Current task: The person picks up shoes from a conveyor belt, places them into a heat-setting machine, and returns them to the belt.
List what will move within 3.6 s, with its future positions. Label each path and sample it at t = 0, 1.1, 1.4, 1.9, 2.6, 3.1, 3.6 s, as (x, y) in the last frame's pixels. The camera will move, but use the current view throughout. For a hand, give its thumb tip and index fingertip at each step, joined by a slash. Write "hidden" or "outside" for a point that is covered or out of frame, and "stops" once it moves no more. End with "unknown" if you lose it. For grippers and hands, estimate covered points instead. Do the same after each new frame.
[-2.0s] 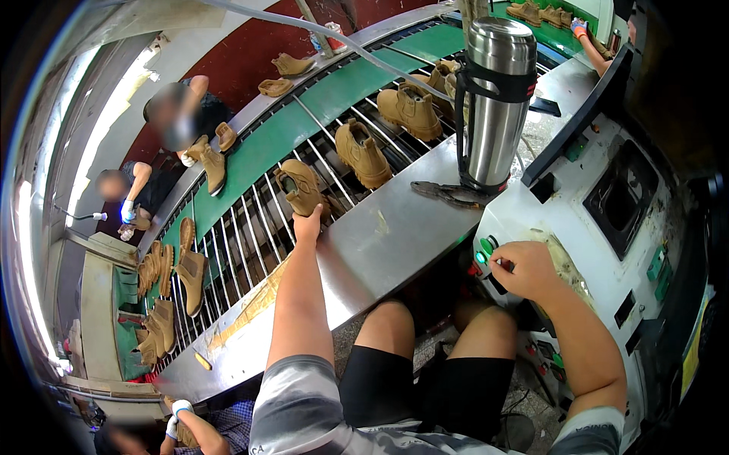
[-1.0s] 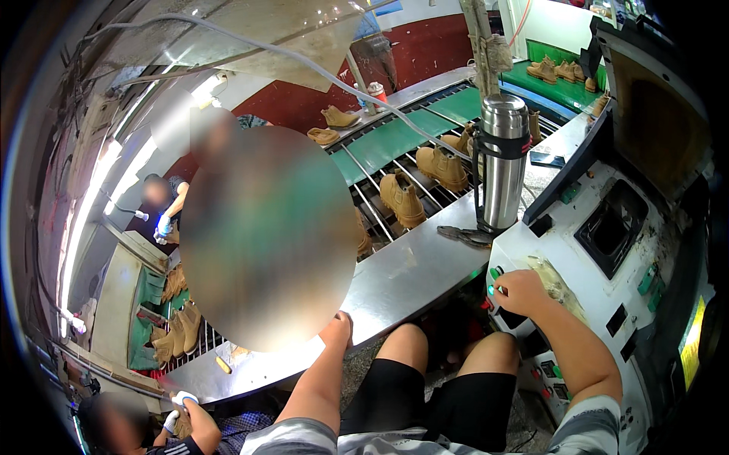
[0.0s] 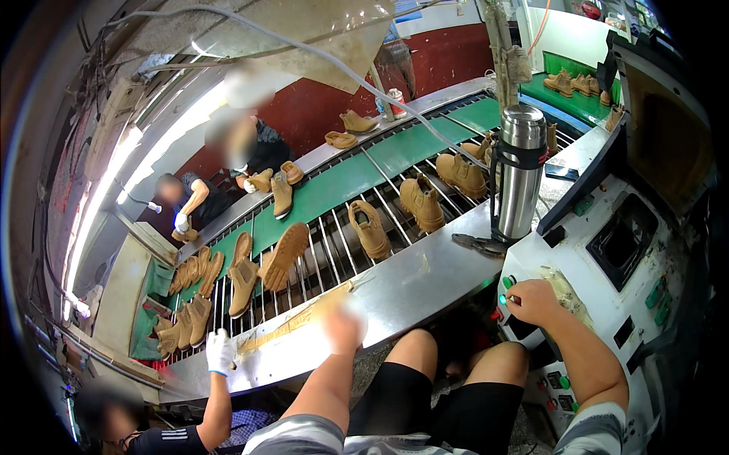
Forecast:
tan suede boot: (284, 256) (284, 256) (284, 256) (289, 262) (467, 328) (542, 367) (534, 361)
left hand: (351, 314)/(339, 307) (311, 279)/(301, 265) (301, 263)/(298, 253) (291, 251)/(292, 249) (425, 357)/(457, 363) (474, 368)/(472, 375) (463, 376)/(473, 364)
right hand: (510, 302)/(512, 301) (535, 283)/(536, 286) (546, 283)/(546, 284) (538, 275)/(538, 277) (502, 351)/(479, 317) (560, 378)/(545, 353) (532, 408)/(567, 333)

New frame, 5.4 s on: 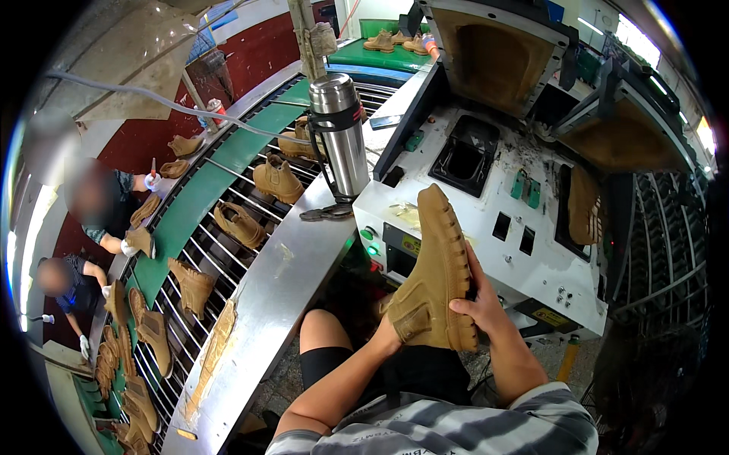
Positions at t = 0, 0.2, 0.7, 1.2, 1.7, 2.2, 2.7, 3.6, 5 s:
tan suede boot: (436, 276) (443, 264) (487, 140) (477, 146) (472, 138) (470, 143) (470, 143) hidden hidden
tan suede boot: (584, 205) (584, 205) (584, 205) (584, 205) (584, 205) (584, 205) (584, 205) (613, 250) (280, 287)
tan suede boot: (191, 287) (191, 287) (191, 287) (191, 287) (191, 287) (191, 287) (191, 287) (191, 287) (193, 271)
left hand: (425, 304)/(425, 281) (428, 299)/(427, 272) (378, 293)/(380, 297) (378, 285)/(381, 288) (374, 283)/(377, 284) (353, 264)/(349, 258) (339, 266)/(348, 261) (358, 303)/(358, 297) (215, 293)/(208, 298)
right hand: (449, 302)/(466, 240) (464, 282)/(481, 227) (489, 121)/(514, 109) (467, 128)/(492, 133) (451, 161)/(469, 139) (484, 202)/(491, 184) (584, 213)/(605, 212) (591, 262)/(603, 255) (302, 325)/(308, 292)

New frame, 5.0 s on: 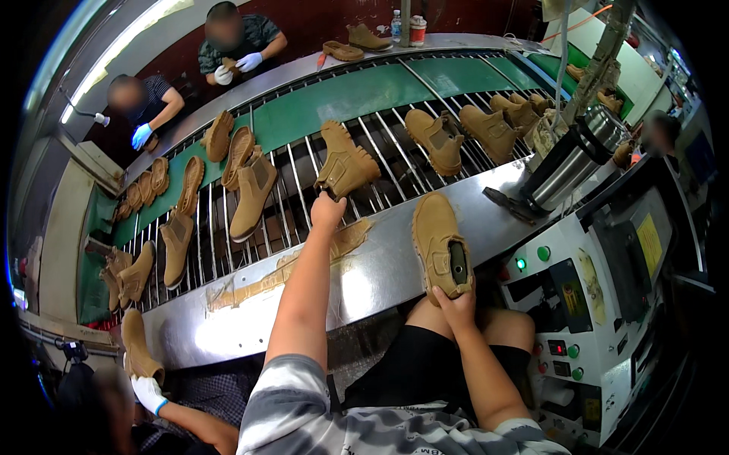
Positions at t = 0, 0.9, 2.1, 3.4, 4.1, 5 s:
tan suede boot: (441, 245) (399, 186) (417, 154) stops
tan suede boot: (344, 162) (365, 254) (386, 303) (403, 321) (565, 358) (618, 365)
left hand: (342, 197)/(327, 196) (368, 339)/(346, 339) (380, 330)/(357, 341) (377, 293)/(369, 312) (480, 364)/(488, 352) (563, 390)/(580, 357)
right hand: (436, 293)/(462, 266) (403, 207)/(420, 183) (389, 213)/(398, 208) (466, 335)/(458, 335) (559, 395)/(566, 340) (585, 410)/(626, 352)

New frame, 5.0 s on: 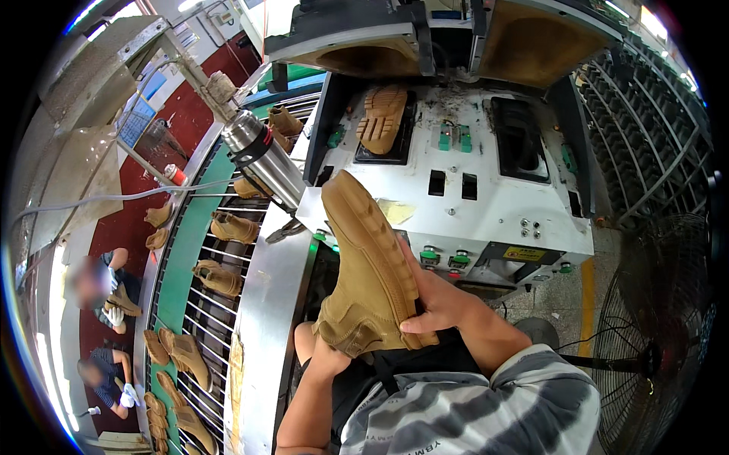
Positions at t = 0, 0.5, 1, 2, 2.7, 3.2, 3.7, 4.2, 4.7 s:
tan suede boot: (382, 117) (382, 117) (382, 117) (382, 117) (382, 117) (382, 117) (382, 117) (377, 121) (409, 89)
tan suede boot: (370, 271) (394, 255) (369, 250) (543, 121) (524, 128) (525, 129) (525, 129) hidden hidden
left hand: (370, 329)/(358, 292) (391, 311)/(380, 278) (359, 286)/(360, 259) (294, 323)/(298, 331) (293, 321)/(303, 328) (445, 279)/(443, 281) (381, 265)/(381, 266) (284, 320)/(288, 326) (288, 316)/(291, 322)
right hand: (401, 326)/(399, 233) (425, 315)/(424, 222) (397, 289)/(397, 209) (553, 120)/(563, 90) (517, 126)/(535, 117) (589, 245)/(588, 248) (459, 312)/(461, 304) (357, 111)/(385, 89) (405, 63)/(407, 70)

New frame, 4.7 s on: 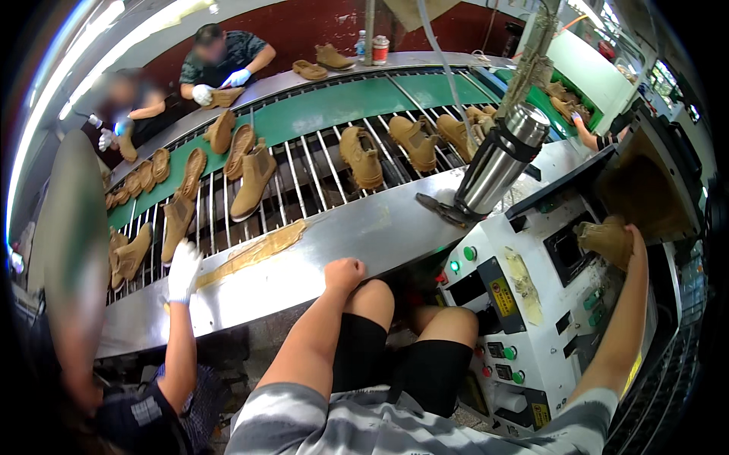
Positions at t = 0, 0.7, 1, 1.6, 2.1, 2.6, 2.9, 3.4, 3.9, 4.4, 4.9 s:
tan suede boot: (607, 241) (422, 283) (338, 195) (317, 178) (387, 148) stops
tan boot with elastic side panel: (223, 98) (223, 98) (223, 98) (223, 98) (223, 98) (230, 128) (230, 133) (272, 195) (481, 296) (483, 284) (480, 280)
left hand: (360, 262)/(355, 268) (393, 297)/(411, 284) (317, 212)/(324, 206) (318, 167)/(311, 171) (244, 132)/(242, 133) (234, 139)/(223, 143) (225, 133)/(215, 139) (251, 172)/(247, 146) (405, 263)/(404, 270) (420, 296)/(420, 299) (434, 317)/(449, 272)
right hand: (626, 228)/(619, 230) (441, 323)/(450, 292) (371, 315)/(378, 293) (342, 272)/(344, 265) (337, 279)/(338, 274) (333, 282)/(338, 281) (333, 280)/(337, 279) (314, 264)/(349, 194) (476, 324)/(513, 277) (498, 307)/(493, 274) (483, 313)/(493, 264)

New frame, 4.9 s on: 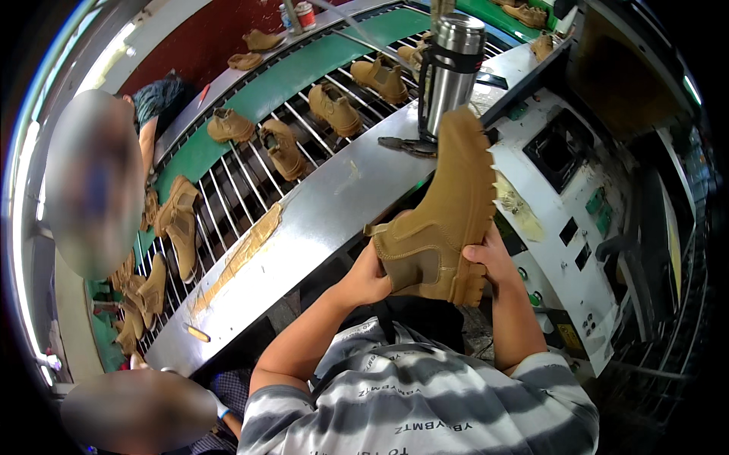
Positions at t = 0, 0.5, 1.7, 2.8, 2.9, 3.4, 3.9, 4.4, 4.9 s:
tan boot with elastic side panel: (442, 218) (467, 219) (361, 144) (483, 162) (488, 182) (516, 200) (574, 159) (575, 152) (570, 144)
left hand: (411, 269)/(413, 217) (418, 260)/(425, 231) (297, 209)/(325, 205) (382, 178)/(377, 159) (417, 196)/(412, 175) (465, 235)/(459, 195) (353, 199)/(350, 209) (347, 210)/(345, 220) (344, 210)/(342, 219)
right hand: (462, 251)/(466, 192) (491, 242)/(487, 189) (576, 146)/(587, 141) (451, 201)/(480, 153) (489, 211)/(512, 168) (543, 215)/(548, 194) (590, 146)/(605, 145) (573, 129)/(596, 142) (551, 131)/(577, 133)

